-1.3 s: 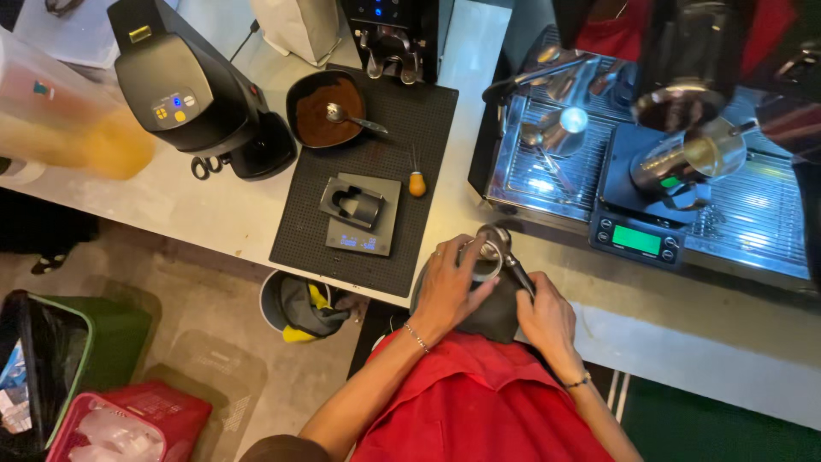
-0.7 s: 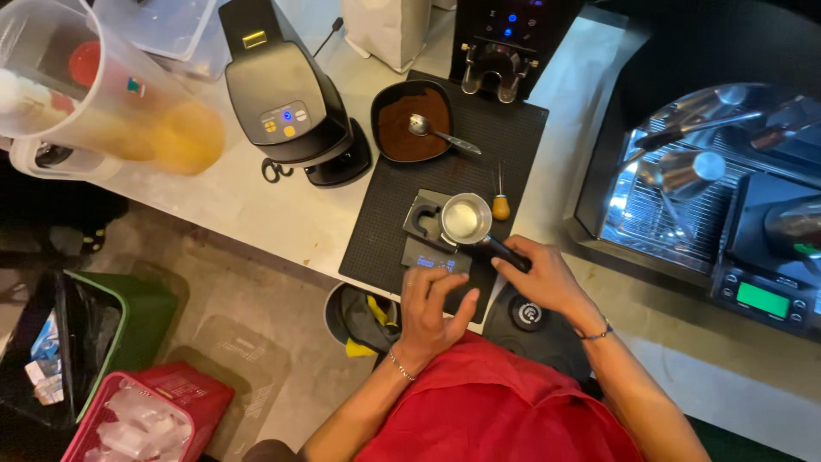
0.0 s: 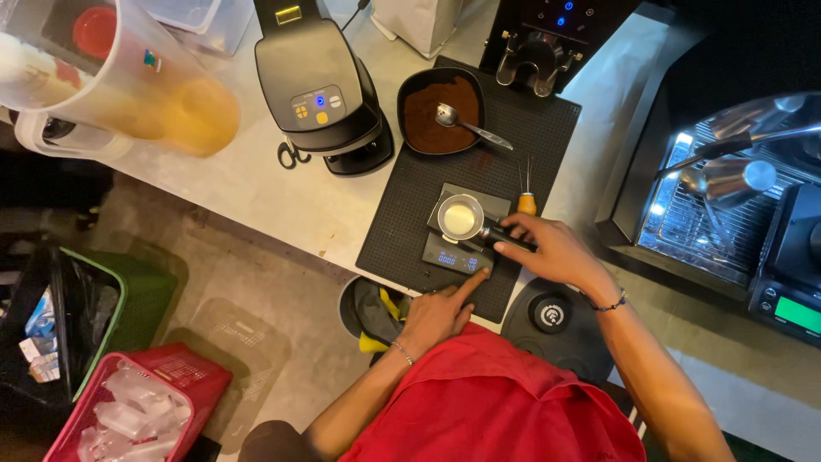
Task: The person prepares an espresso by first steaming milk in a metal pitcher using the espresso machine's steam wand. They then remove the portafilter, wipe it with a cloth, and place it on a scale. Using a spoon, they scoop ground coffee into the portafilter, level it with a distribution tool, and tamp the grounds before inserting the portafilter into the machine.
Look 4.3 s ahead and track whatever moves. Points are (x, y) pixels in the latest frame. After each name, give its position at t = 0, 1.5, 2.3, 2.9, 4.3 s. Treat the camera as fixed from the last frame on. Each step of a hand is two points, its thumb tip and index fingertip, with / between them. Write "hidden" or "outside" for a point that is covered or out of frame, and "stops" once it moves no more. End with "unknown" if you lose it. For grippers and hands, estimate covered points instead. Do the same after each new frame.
steel portafilter with black handle: (482, 227) (486, 234) (519, 145) (521, 92) (532, 99)
left hand: (470, 309)/(487, 270) (467, 309)/(486, 276) (468, 309)/(485, 274) (465, 306)/(483, 271) (594, 331)/(608, 252)
right hand: (501, 248)/(503, 226) (499, 209)/(514, 232) (502, 166)/(512, 179) (502, 101)/(502, 114) (568, 329)/(527, 284)

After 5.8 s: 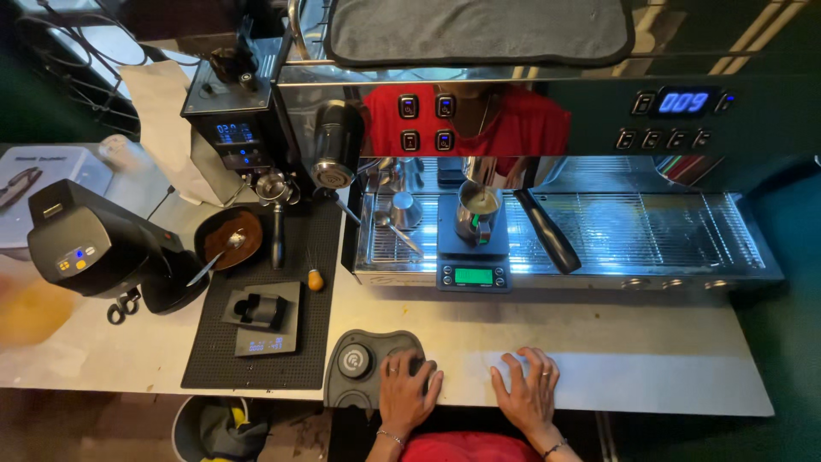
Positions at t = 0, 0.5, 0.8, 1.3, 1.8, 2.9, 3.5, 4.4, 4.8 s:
right hand: (495, 368)/(505, 358) (507, 376)/(517, 364) (507, 376)/(517, 364) (509, 376)/(517, 368) (509, 374)/(516, 367) (511, 371)/(516, 367) stops

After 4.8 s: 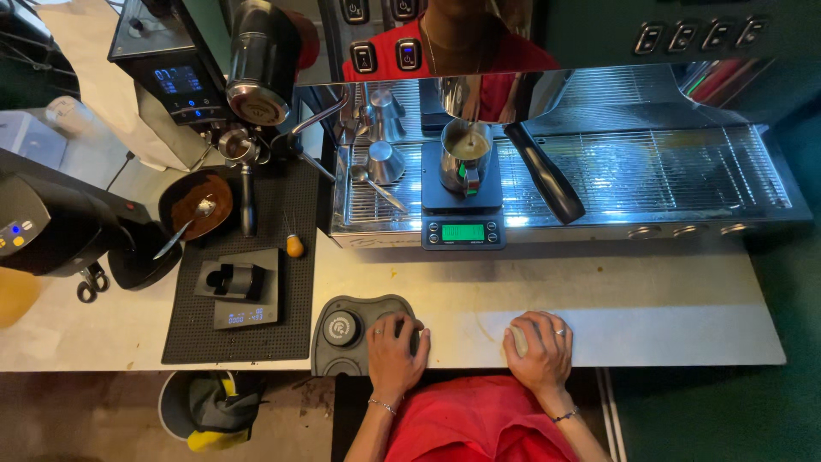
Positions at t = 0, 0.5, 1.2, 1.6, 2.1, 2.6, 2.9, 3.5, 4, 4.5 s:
right hand: (511, 328)/(513, 324) (512, 328)/(513, 325) (512, 329)/(513, 325) (512, 329)/(513, 325) (512, 329)/(514, 325) (512, 329)/(514, 325) (512, 329)/(513, 325) (513, 328)/(514, 325) (628, 246)/(631, 246) (799, 1)/outside

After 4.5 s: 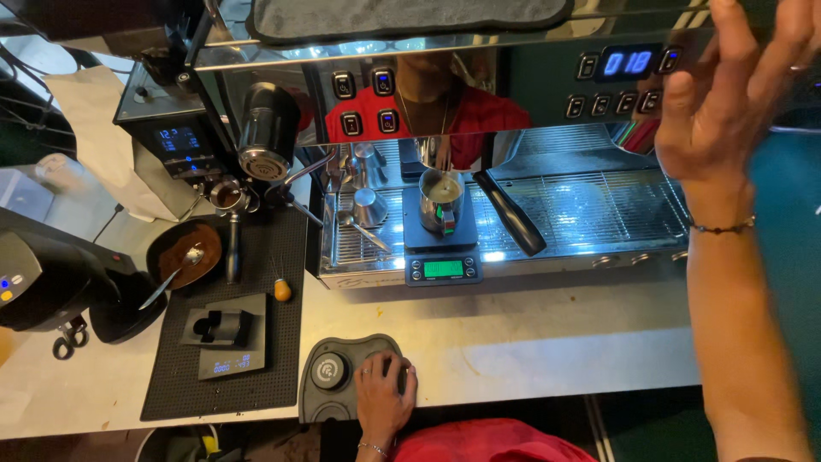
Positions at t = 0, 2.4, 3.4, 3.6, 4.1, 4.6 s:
right hand: (676, 84)/(717, 1) (683, 91)/(677, 72) (685, 86)/(666, 78) (682, 87)/(667, 74) (678, 85)/(672, 69) (685, 89)/(663, 83)

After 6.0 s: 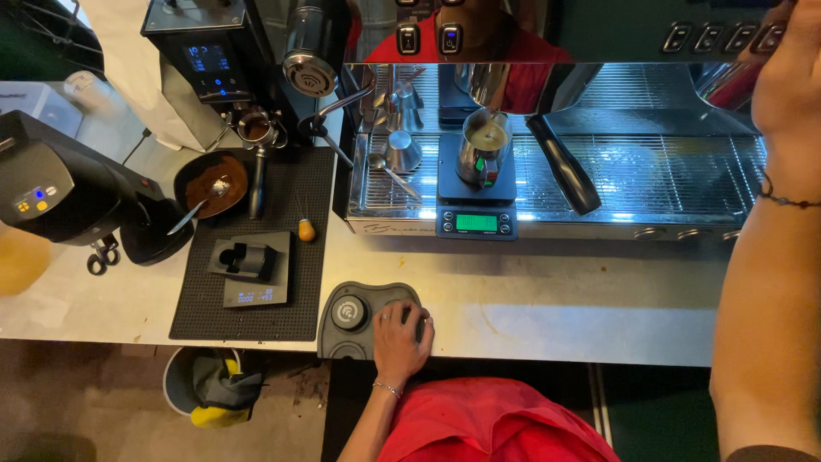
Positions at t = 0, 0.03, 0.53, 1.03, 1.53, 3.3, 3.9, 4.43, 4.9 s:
black scale with green display: (476, 191) (476, 191) (476, 191) (476, 191) (476, 191) (476, 191) (476, 191) (491, 193) (545, 196)
small steel pitcher: (484, 149) (484, 149) (484, 149) (484, 149) (484, 149) (484, 149) (484, 149) (496, 153) (559, 152)
left hand: (427, 319)/(424, 317) (427, 320)/(424, 316) (427, 320)/(423, 316) (427, 320)/(422, 316) (427, 320)/(424, 317) (429, 319)/(423, 313) (428, 270)/(413, 244) (453, 236)/(448, 207) (511, 239)/(503, 206)
right hand: (799, 22)/(771, 16) (799, 22)/(771, 15) (800, 23)/(766, 21) (798, 24)/(780, 12) (800, 22)/(779, 8) (716, 162)/(744, 153) (505, 218)/(515, 185) (522, 220)/(528, 192) (581, 221)/(583, 211)

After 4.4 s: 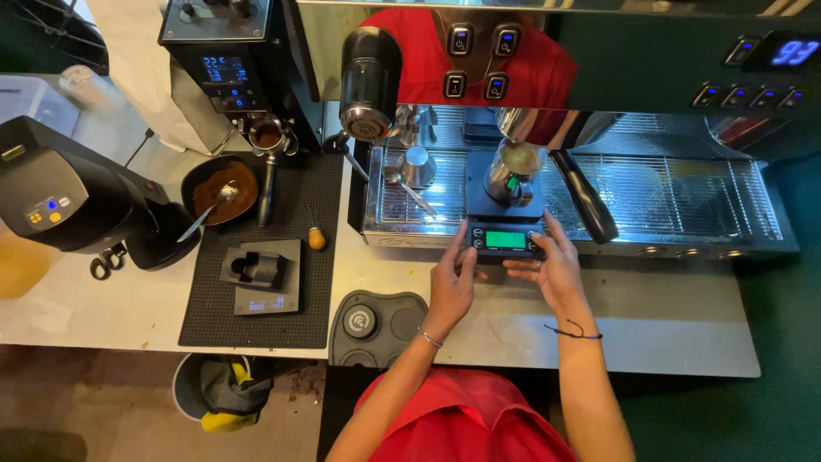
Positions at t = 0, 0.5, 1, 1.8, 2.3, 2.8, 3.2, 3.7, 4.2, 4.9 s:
steel portafilter with black handle: (572, 180) (572, 180) (572, 180) (506, 172) (487, 159) (484, 183) (494, 167) (506, 167) (393, 277) (238, 391)
black scale with green display: (505, 209) (557, 214) (571, 213) (571, 213) (571, 213) (571, 213) (571, 213) (571, 213) (571, 213) hidden
small steel pitcher: (513, 172) (573, 172) (590, 172) (590, 172) (590, 172) (590, 172) (590, 172) (590, 172) (590, 172) hidden
grey and yellow cloth: (235, 393) (235, 393) (235, 393) (235, 393) (235, 393) (235, 393) (235, 393) (237, 391) (222, 406) (162, 453)
left hand: (470, 252)/(464, 223) (526, 256)/(518, 223) (528, 268)/(522, 235) (425, 322)/(436, 318) (353, 343)/(357, 334) (244, 379)/(195, 386) (245, 387)/(231, 382) (259, 405)/(225, 397) (195, 428)/(191, 418) outside
right hand: (535, 236)/(541, 208) (591, 239)/(592, 228) (654, 228)/(639, 234) (498, 159)/(491, 166) (474, 158)/(475, 159) (479, 200)/(474, 202) (490, 168)/(486, 173) (500, 163)/(495, 170) (399, 310)/(398, 310) (255, 405)/(259, 393)

